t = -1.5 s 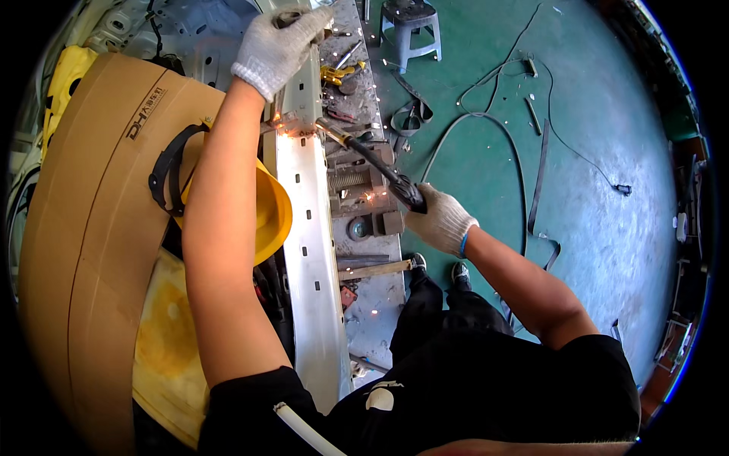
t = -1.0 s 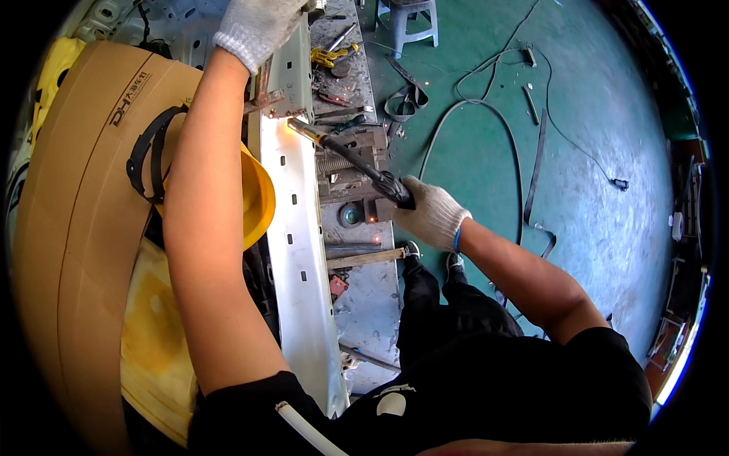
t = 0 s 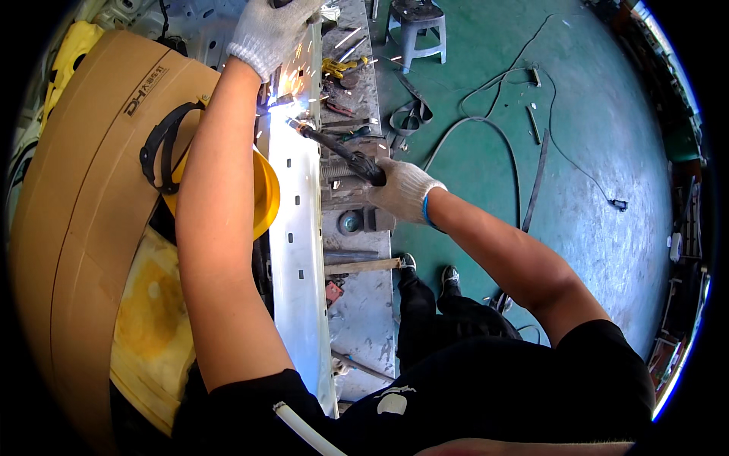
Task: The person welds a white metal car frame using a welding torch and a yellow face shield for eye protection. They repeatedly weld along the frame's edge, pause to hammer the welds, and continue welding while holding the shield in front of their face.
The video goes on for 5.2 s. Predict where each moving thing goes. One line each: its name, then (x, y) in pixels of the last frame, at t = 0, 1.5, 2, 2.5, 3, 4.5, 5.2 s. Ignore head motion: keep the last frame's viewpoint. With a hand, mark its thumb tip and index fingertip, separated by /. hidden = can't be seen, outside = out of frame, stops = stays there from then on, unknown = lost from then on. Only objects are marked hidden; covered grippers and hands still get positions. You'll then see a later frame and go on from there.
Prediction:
black and red welding torch: (357, 161) (362, 163) (372, 151) (530, 155) (528, 151) (452, 105) (458, 100)
metal hammer: (273, 75) (272, 64) (264, 58) (271, 67) (328, 166) (254, 68) (239, 52)
left hand: outside/(311, 15) outside/(301, 7) outside/(280, 1) (268, 14)/(267, 33) (281, 144)/(313, 176) (226, 37)/(240, 71) (204, 25)/(224, 50)
right hand: (372, 193)/(379, 180) (383, 189)/(386, 182) (389, 179)/(390, 168) (528, 178)/(527, 177) (530, 174)/(529, 173) (463, 125)/(461, 127) (469, 115)/(466, 117)

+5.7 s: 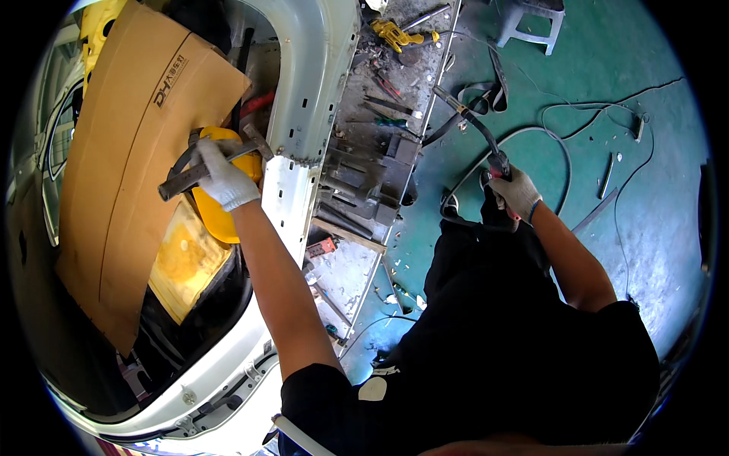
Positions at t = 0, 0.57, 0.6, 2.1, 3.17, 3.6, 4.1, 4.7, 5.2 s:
black and red welding torch: (497, 155) (483, 179) (483, 183) (494, 250) (328, 212) (321, 218) (320, 219) (317, 225) (311, 230)
metal hammer: (216, 163) (326, 231) (328, 222) (234, 170) (229, 170) (226, 167) (230, 164) (227, 170) (224, 170)
left hand: (199, 142)/(216, 149) (337, 240)/(346, 231) (342, 246)/(350, 236) (211, 176)/(208, 161) (204, 180)/(198, 172) (197, 181)/(195, 172) stops
right hand: (494, 183)/(494, 177) (476, 206)/(479, 196) (475, 209)/(478, 200) (486, 271)/(489, 262) (340, 228)/(343, 213) (330, 232)/(335, 215) (327, 234)/(333, 214) (327, 236)/(332, 216) (319, 236)/(326, 220)

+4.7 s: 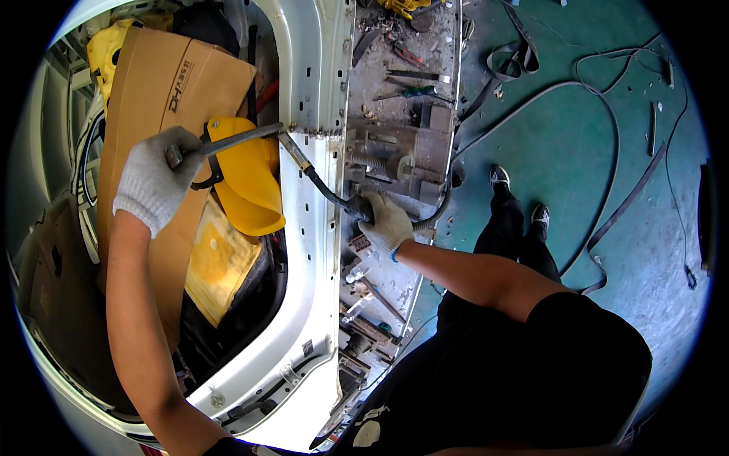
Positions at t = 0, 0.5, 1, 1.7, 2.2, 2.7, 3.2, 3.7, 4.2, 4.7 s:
right hand: (363, 217)/(367, 193) (354, 218)/(361, 199) (354, 217)/(361, 206) (348, 224)/(356, 216) (363, 228)/(367, 209) (366, 229)/(372, 218) (350, 216)/(358, 206) (359, 212)/(363, 195) (355, 216)/(369, 193) (365, 211)/(375, 191)

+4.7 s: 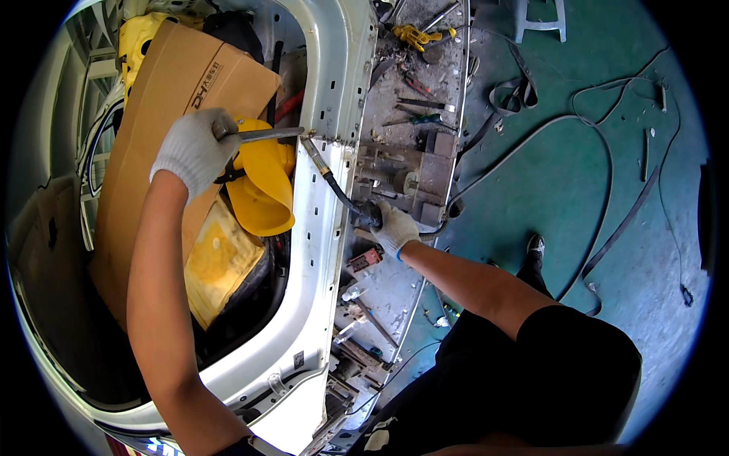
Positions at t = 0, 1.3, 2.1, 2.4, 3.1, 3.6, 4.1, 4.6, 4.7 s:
black and red welding torch: (362, 211) (365, 206) (366, 203) (360, 195) (532, 233) (548, 216) (418, 208) (429, 181) (421, 173)
metal hammer: (256, 135) (266, 126) (269, 127) (259, 133) (268, 132) (313, 255) (462, 206) (475, 208) (479, 202)
left hand: (231, 140)/(225, 136) (243, 125)/(240, 121) (243, 123)/(238, 119) (239, 129)/(232, 124) (245, 128)/(238, 120) (328, 243)/(324, 240) (450, 231)/(462, 223) (416, 190)/(459, 206) (408, 190)/(454, 213)
right hand: (369, 226)/(379, 208) (374, 219)/(381, 201) (376, 220)/(382, 204) (379, 217)/(383, 197) (517, 246)/(521, 245) (533, 233)/(537, 229) (428, 240)/(433, 206) (440, 196)/(451, 168) (466, 198)/(464, 166)

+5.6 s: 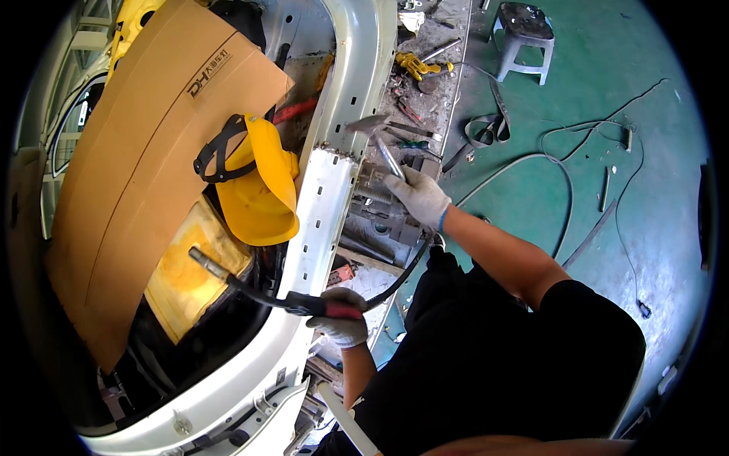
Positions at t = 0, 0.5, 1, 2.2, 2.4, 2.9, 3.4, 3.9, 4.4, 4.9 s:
black and red welding torch: (296, 303) (274, 294) (264, 291) (265, 286) (265, 286) (273, 288) (286, 291) (290, 292) (281, 289) (427, 266)
metal hammer: (393, 165) (369, 175) (351, 174) (345, 182) (342, 184) (352, 178) (366, 173) (371, 169) (367, 157) (472, 224)
left hand: (308, 329)/(346, 295) (315, 280)/(310, 278) (314, 282)/(309, 274) (312, 281)/(305, 272) (311, 281)/(306, 272) (315, 282)/(308, 274) (332, 283)/(318, 274) (333, 284)/(319, 273) (324, 278)/(314, 272) (462, 265)/(450, 265)
right hand: (391, 181)/(389, 175) (351, 182)/(356, 181) (339, 180)/(351, 176) (332, 186)/(342, 193) (329, 185)/(338, 194) (334, 177)/(342, 180) (351, 171)/(358, 182) (354, 170)/(360, 177) (352, 160)/(361, 159) (458, 245)/(438, 215)

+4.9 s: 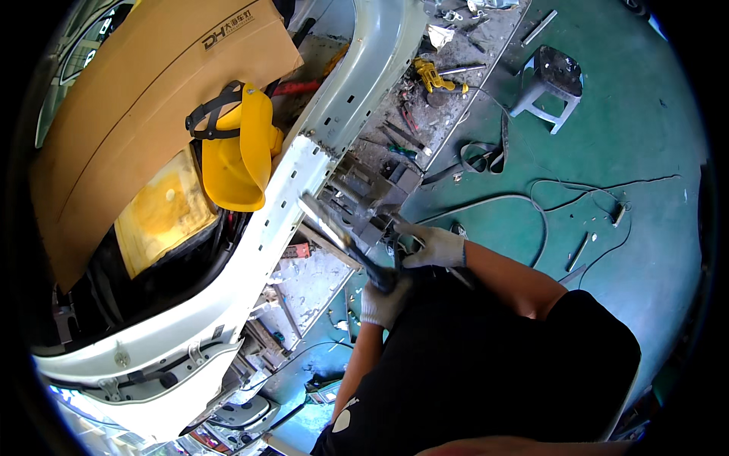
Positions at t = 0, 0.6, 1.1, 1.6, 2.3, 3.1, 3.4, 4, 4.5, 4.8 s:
black and red welding torch: (374, 271) (385, 246) (379, 284) (358, 215) (363, 213) (359, 218) (364, 214) (364, 213) (371, 206) (368, 208)
metal hammer: (427, 247) (416, 262) (315, 277) (272, 293) (274, 294) (274, 294) (275, 293) (277, 293) (307, 305) (324, 339)
left hand: (406, 281)/(396, 277) (390, 279)/(408, 265) (276, 267)/(282, 259) (266, 262)/(268, 254) (270, 272)/(271, 264) (270, 271)/(270, 261) (271, 268)/(271, 260) (275, 265)/(277, 257) (315, 304)/(318, 300) (333, 340)/(332, 340)
right hand: (406, 263)/(399, 228) (399, 281)/(408, 273) (380, 306)/(383, 286) (340, 225)/(346, 236) (342, 228)/(346, 230) (339, 229)/(344, 229) (345, 227)/(350, 227) (344, 227)/(350, 224) (353, 224)/(359, 223) (354, 224)/(357, 224)

